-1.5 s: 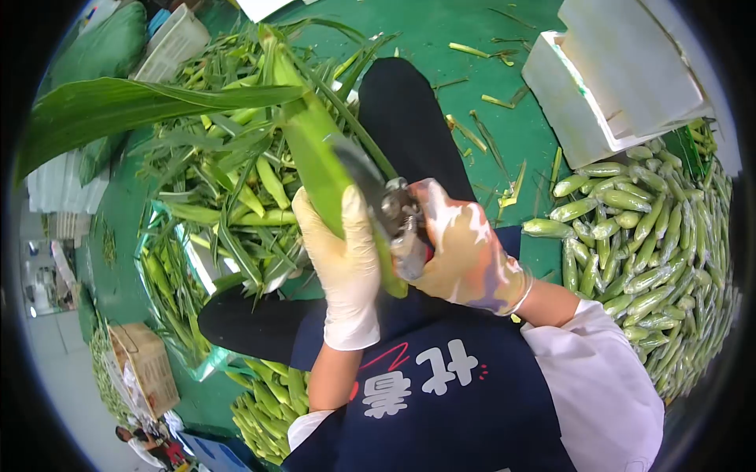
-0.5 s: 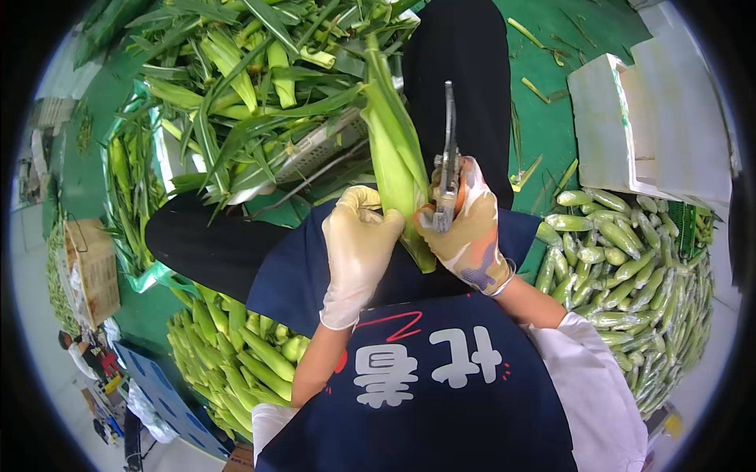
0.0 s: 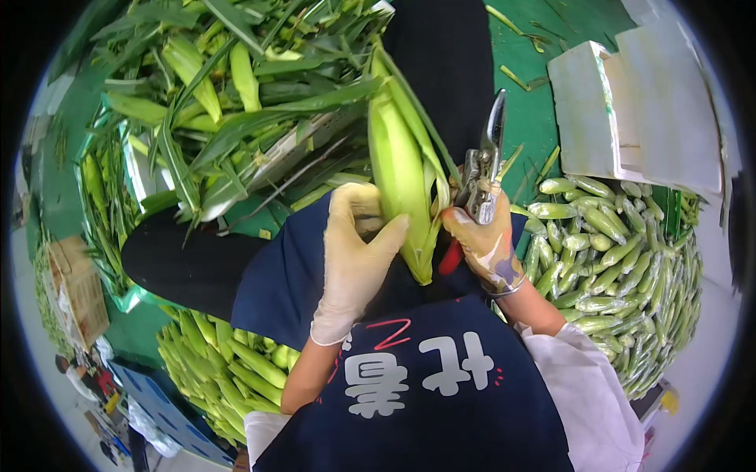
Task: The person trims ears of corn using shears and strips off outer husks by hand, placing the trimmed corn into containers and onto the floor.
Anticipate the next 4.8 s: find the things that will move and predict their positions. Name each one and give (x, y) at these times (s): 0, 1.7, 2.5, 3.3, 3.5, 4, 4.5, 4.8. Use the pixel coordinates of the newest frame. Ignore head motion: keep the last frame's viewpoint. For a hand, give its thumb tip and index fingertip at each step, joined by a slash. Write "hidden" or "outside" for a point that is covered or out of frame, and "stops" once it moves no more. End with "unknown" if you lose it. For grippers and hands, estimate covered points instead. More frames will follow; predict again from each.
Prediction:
red-handled shears: (482, 177) (601, 197) (248, 13) outside (206, 12) (178, 129) (193, 81) (236, 55)
ear of corn: hidden hidden (126, 229) (118, 101) (95, 131) (93, 127) (113, 84) (85, 103)
left hand: (401, 216)/(375, 191) (136, 156)/(132, 134) (131, 241)/(119, 239) (105, 80)/(113, 81) (64, 130)/(92, 104) (69, 122)/(82, 119) (90, 78)/(111, 69) (65, 105)/(83, 90)
right hand: (441, 213)/(452, 184) (582, 179)/(596, 178) (252, 24)/outside (172, 31)/(190, 7) (210, 22)/outside (154, 172)/(174, 143) (170, 129)/(202, 74) (207, 94)/(225, 58)

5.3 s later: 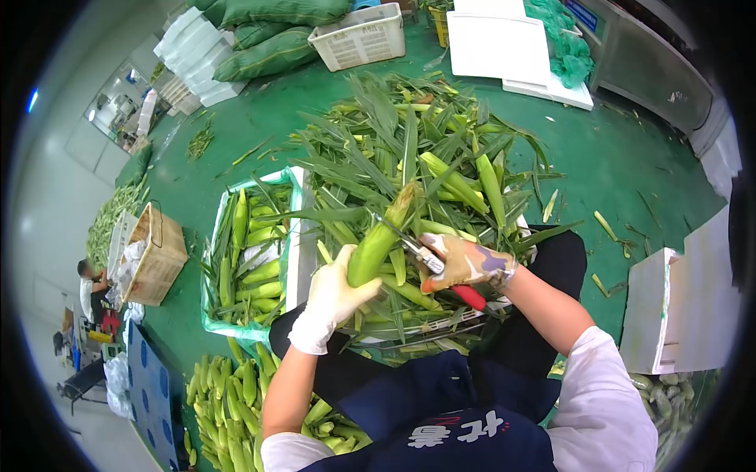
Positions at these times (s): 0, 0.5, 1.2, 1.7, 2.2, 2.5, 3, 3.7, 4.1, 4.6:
red-handled shears: (428, 257) (438, 314) (439, 282) (430, 278) (363, 348) (370, 307) (439, 271) (416, 172) (383, 267) (438, 259)
ear of corn: (372, 250) (372, 327) hidden hidden hidden hidden hidden hidden hidden hidden
ear of corn: (224, 278) (224, 278) (224, 278) (210, 283) (247, 258) (275, 274) (311, 215) (276, 251) (303, 248) (316, 281)
pale green corn husk: hidden hidden hidden hidden hidden hidden hidden (386, 133) (370, 163) (370, 163)
left hand: (376, 282)/(356, 248) (367, 350)/(398, 324) (197, 347)/(194, 343) (217, 289)/(214, 285) (214, 256)/(226, 245) (261, 277)/(274, 249) (278, 201)/(307, 194) (255, 217)/(269, 219) (316, 265)/(287, 235) (282, 251)/(335, 244)
right hand: (421, 288)/(420, 259) (434, 351)/(414, 303) (419, 288)/(424, 270) (413, 298)/(422, 277) (351, 376)/(358, 331) (359, 320)/(358, 311) (410, 288)/(427, 271) (395, 187)/(414, 163) (369, 290)/(372, 259) (430, 286)/(443, 252)

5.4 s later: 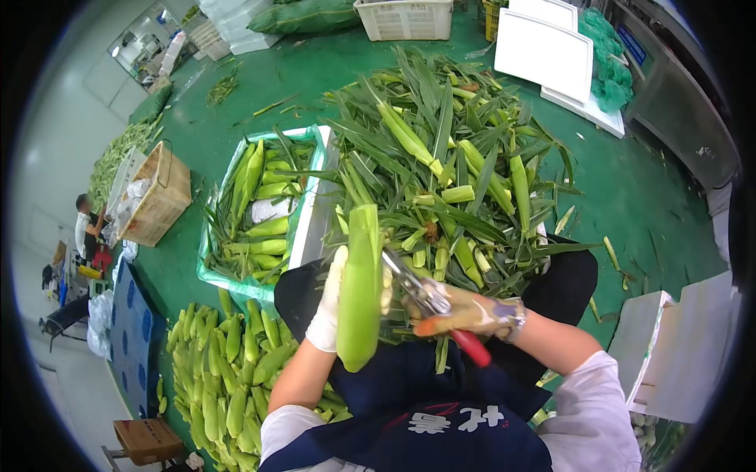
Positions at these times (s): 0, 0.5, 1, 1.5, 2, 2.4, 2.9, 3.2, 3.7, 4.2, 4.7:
red-handled shears: (425, 295) (426, 359) (409, 177) (425, 167) (389, 200) (447, 230) (444, 256) (455, 273) (468, 296) (487, 252) (425, 252)
ear of corn: (269, 228) (269, 228) (269, 228) (265, 214) (266, 129) (348, 206) (422, 199) (396, 232) (381, 260) (264, 334) hidden
left hand: (334, 243)/(383, 264) (223, 419)/(210, 421) (246, 253)/(245, 251) (267, 224)/(262, 206) (287, 154)/(269, 136) (359, 215)/(359, 184) (392, 197)/(377, 179) (409, 242)/(402, 219) (396, 230)/(401, 231) (260, 312)/(262, 307) (212, 259)/(208, 254)
right hand: (417, 326)/(421, 310) (441, 346)/(432, 334) (419, 187)/(421, 167) (426, 190)/(434, 157) (382, 237)/(404, 181) (435, 260)/(445, 238) (413, 278)/(438, 242) (436, 305)/(449, 257) (452, 325)/(461, 305) (468, 269)/(468, 256) (411, 275)/(420, 258)

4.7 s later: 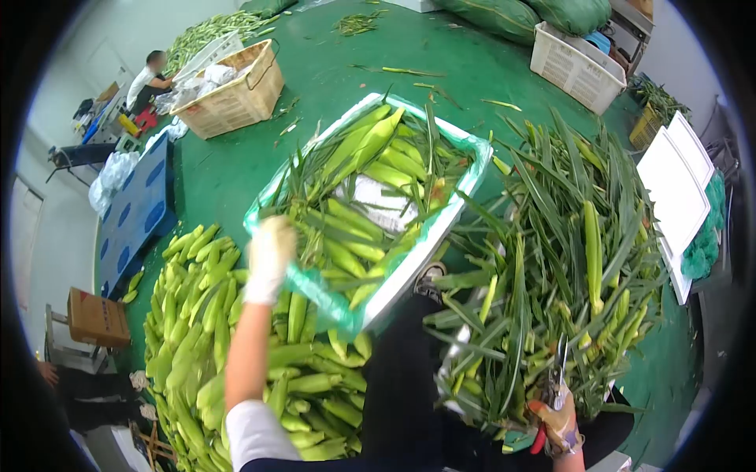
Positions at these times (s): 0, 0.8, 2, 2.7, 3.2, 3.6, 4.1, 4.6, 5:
red-handled shears: (554, 387) (561, 358) (580, 410) (546, 459) (576, 428) (547, 398) (520, 413) (552, 404) (604, 401)
ear of corn: (372, 142) (482, 258) (561, 385) (533, 440) (171, 371) hidden hidden hidden hidden
ear of corn: hidden hidden hidden hidden (364, 255) (362, 220) (375, 208) (578, 436) (604, 411)
left hand: (283, 235)/(281, 225) (420, 303)/(418, 277) (549, 414)/(561, 362) (560, 421)/(558, 398) (185, 369)/(169, 362) (342, 232)/(349, 220) (368, 221)/(367, 192) (510, 416)/(529, 353) (476, 409)/(489, 387)
right hand: (531, 405)/(542, 385) (534, 377)/(571, 325) (556, 440)/(571, 390) outside/(533, 455) (559, 437)/(565, 424) (525, 416)/(537, 399) (495, 429)/(526, 386) (528, 428)/(567, 377) (584, 423)/(606, 380)

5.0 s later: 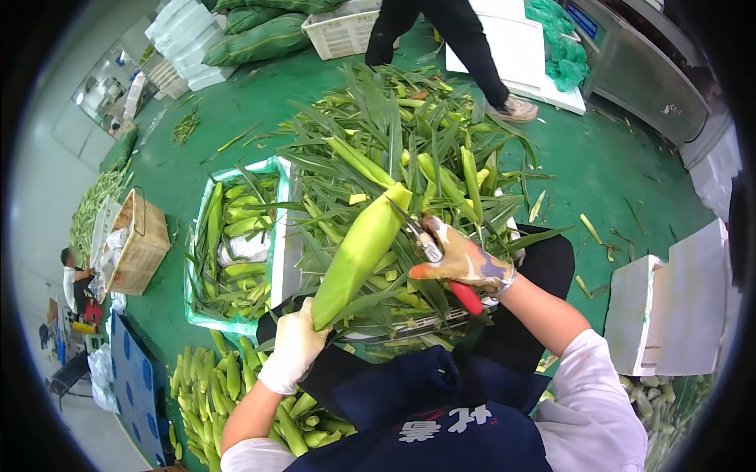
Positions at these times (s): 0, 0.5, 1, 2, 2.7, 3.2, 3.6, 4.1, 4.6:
red-handled shears: (428, 245) (456, 186) (419, 155) (432, 254) (443, 267) (337, 336) (360, 295) (345, 316) (391, 303)
ear of corn: (358, 254) (380, 220) (349, 215) (414, 237) (298, 324) hidden hidden hidden hidden
ear of corn: hidden hidden hidden hidden hidden hidden (235, 286) (181, 270) (304, 294)
left hand: (325, 321)/(315, 299) (338, 289)/(328, 269) (323, 271)/(310, 257) (391, 216)/(374, 198) (312, 317)/(322, 302) (209, 443)/(198, 447) (232, 301)/(230, 290) (189, 302)/(178, 292) (269, 308)/(272, 283)
right hand: (411, 276)/(417, 230) (428, 191)/(442, 192) (402, 168)/(432, 143) (401, 260)/(409, 249) (430, 300)/(427, 284) (339, 365)/(334, 328) (350, 325)/(358, 297) (335, 342)/(339, 301) (380, 334)/(395, 285)

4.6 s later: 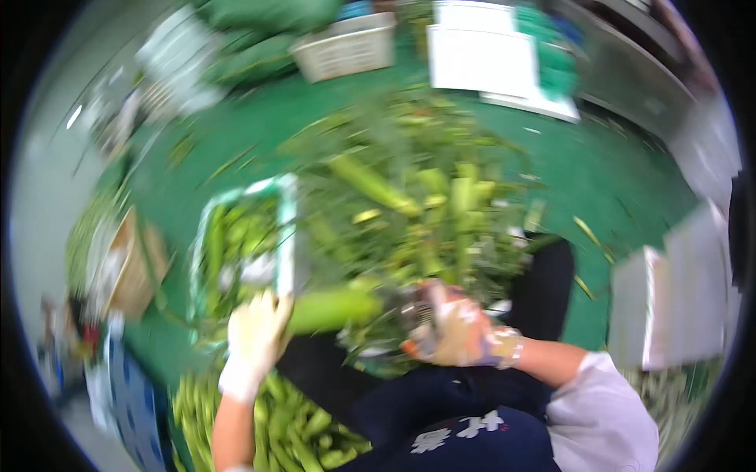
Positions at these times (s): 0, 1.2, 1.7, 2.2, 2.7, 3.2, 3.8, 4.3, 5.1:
red-handled shears: (416, 313) hidden (611, 286) (475, 282) (391, 338) (451, 283) (461, 277) (463, 284) (415, 297)
ear of corn: hidden hidden hidden (225, 271) (287, 241) (332, 206) (360, 251) (255, 383) hidden

